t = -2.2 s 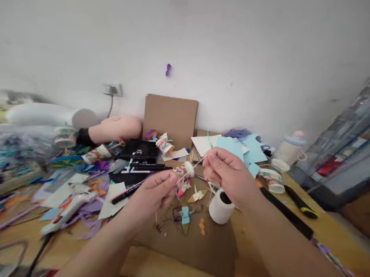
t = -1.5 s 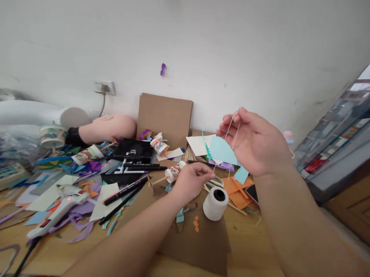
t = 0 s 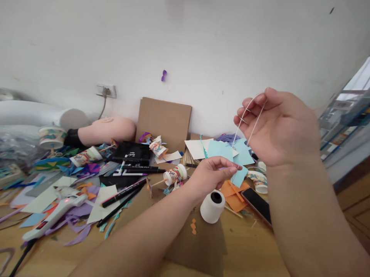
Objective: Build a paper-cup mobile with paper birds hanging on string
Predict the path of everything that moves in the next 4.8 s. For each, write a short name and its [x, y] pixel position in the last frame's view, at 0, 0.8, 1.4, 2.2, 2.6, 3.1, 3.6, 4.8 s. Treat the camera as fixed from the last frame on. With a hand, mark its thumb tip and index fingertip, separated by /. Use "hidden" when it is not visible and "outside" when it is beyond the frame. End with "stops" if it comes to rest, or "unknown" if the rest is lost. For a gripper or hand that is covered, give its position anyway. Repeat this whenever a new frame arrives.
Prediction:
white string: [247, 112] [231, 166] [198, 190] [176, 206] [177, 206] [157, 212] [178, 200] [209, 177]
left hand: [244, 168]/[234, 171] [199, 186]/[201, 188] [172, 178]/[171, 182] [122, 231]/[147, 214] [118, 227]/[145, 217] [121, 219]/[142, 208] unknown
right hand: [263, 92]/[271, 105] [262, 141]/[269, 149] [226, 203]/[229, 209] [209, 203]/[206, 207] [210, 198]/[209, 206] [212, 195]/[205, 193] [177, 209]/[171, 221] [238, 175]/[236, 179]

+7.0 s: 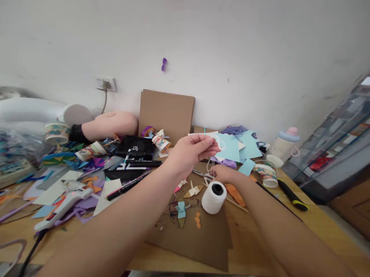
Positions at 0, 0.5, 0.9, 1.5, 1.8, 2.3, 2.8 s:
white string: [214, 150] [218, 151] [221, 151] [221, 151] [198, 122] [143, 152] [136, 152]
scissors with pale green handles: [206, 175] [253, 164] [242, 225] [223, 203] [226, 211] [225, 197] hidden
left hand: [216, 138]/[215, 145] [222, 139]/[219, 144] [223, 139]/[222, 144] [225, 140]/[222, 146] [193, 124]/[194, 127] [144, 139]/[143, 143] [138, 142]/[136, 146]
right hand: [208, 181]/[208, 177] [244, 154]/[233, 166] [280, 217]/[236, 250] [237, 189]/[218, 211] [233, 196]/[220, 214] [221, 201]/[222, 197] unknown

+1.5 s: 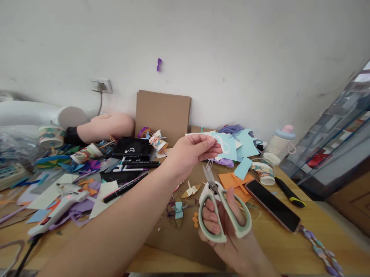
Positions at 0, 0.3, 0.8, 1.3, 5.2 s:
white string: [216, 149] [192, 122] [138, 152] [131, 153] [182, 187]
spool of white string: [213, 195] [213, 195] [208, 196] hidden [178, 146]
scissors with pale green handles: [220, 202] [223, 209] [223, 196] hidden [221, 214]
left hand: [219, 139]/[217, 145] [187, 124]/[189, 126] [138, 139]/[138, 144] [132, 143]/[131, 147] [172, 179]/[176, 182]
right hand: [233, 187]/[213, 209] [229, 194]/[217, 213] [218, 200]/[219, 196] unknown

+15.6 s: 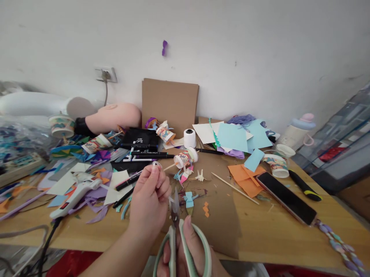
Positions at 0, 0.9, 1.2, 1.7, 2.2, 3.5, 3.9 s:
white string: [156, 164] [156, 165] [156, 167] [157, 168] [181, 194] [190, 228] [197, 224]
scissors with pale green handles: [177, 231] [175, 240] [173, 240] [193, 223] [208, 216] [228, 211] hidden
left hand: [164, 166]/[157, 176] [163, 165]/[157, 176] [158, 161]/[152, 172] [158, 169]/[152, 175] [184, 198]/[176, 212] [185, 232]/[175, 253] [197, 231]/[191, 210]
right hand: [198, 214]/[158, 258] [193, 216]/[160, 259] [188, 216]/[163, 265] [202, 208]/[179, 243] [199, 217]/[193, 217] [202, 210]/[208, 211] unknown

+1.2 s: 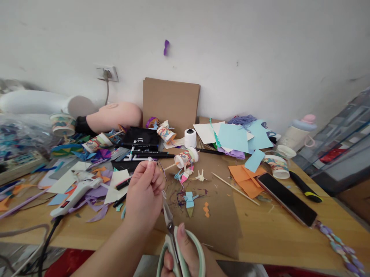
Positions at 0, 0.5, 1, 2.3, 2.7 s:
white string: [157, 167] [158, 168] [182, 194] [190, 228] [198, 225]
scissors with pale green handles: [173, 240] [193, 224] [209, 217] [229, 212] hidden
left hand: [160, 161]/[152, 171] [159, 168]/[154, 175] [185, 198]/[177, 212] [185, 232]/[176, 253] [198, 232]/[192, 210]
right hand: [188, 216]/[163, 265] [203, 208]/[179, 243] [200, 217]/[193, 217] [203, 210]/[209, 212] unknown

